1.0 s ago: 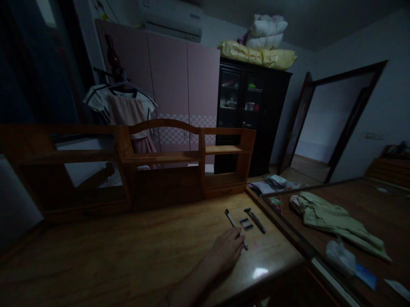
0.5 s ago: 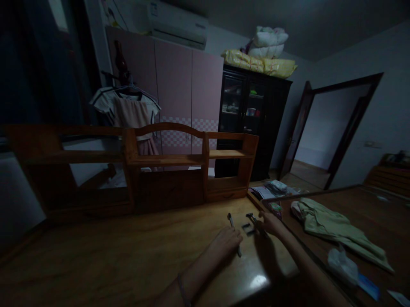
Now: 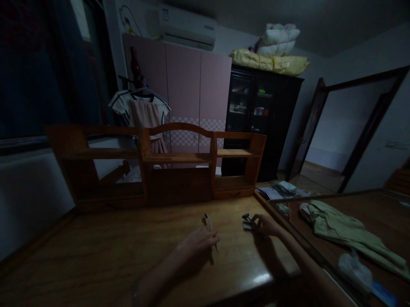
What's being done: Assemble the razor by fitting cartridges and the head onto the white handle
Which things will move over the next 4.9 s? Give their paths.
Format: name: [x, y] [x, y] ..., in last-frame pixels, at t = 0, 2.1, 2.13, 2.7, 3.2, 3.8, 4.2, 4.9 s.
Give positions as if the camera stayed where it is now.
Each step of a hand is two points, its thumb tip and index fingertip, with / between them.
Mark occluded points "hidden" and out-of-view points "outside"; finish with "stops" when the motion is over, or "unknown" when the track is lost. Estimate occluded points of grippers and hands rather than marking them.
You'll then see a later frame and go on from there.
black and silver razor handle: [254, 224] [194, 229] [194, 228] [201, 209] [196, 216] [197, 218] [197, 218] [200, 213]
clear tray of razor cartridges: [247, 226] [181, 231] stops
dark razor cartridge head: [245, 216] [190, 215] [191, 215] [195, 206] [186, 212] [185, 215] stops
right hand: [256, 229]/[253, 223] [196, 232]/[197, 237] [195, 228]/[196, 231] [201, 213]/[199, 212] [194, 218]/[190, 216] [193, 216]/[191, 219] [193, 218]/[192, 220] [197, 212]/[196, 215]

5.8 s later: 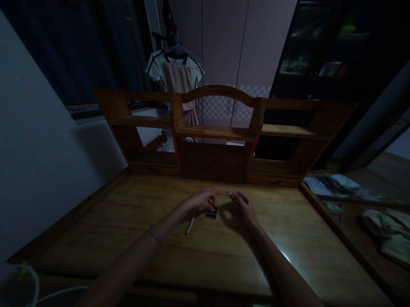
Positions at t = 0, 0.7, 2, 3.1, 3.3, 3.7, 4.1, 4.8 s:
white toothbrush with dark bristles: [192, 219] [197, 212] [205, 185] [207, 190] stops
left hand: [213, 211]/[215, 205] [196, 209]/[191, 208] [209, 196]/[211, 194] stops
right hand: [235, 195]/[232, 200] [234, 196]/[230, 200] [234, 193]/[230, 189] [232, 195]/[228, 191] stops

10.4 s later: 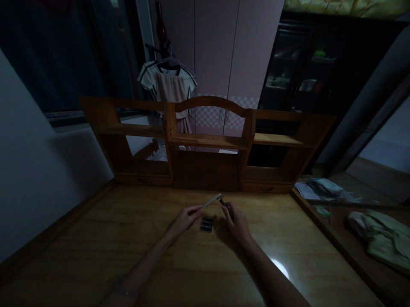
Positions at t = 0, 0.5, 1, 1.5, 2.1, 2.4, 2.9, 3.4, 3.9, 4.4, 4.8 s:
right hand: [226, 210]/[223, 208] [228, 207]/[224, 207] [229, 207]/[225, 204] [229, 207]/[226, 203] [229, 207]/[226, 203] [229, 207]/[226, 203] [229, 207]/[227, 203] [229, 207]/[227, 204] [229, 207]/[227, 201] [230, 205]/[227, 203] [233, 203]/[229, 207]

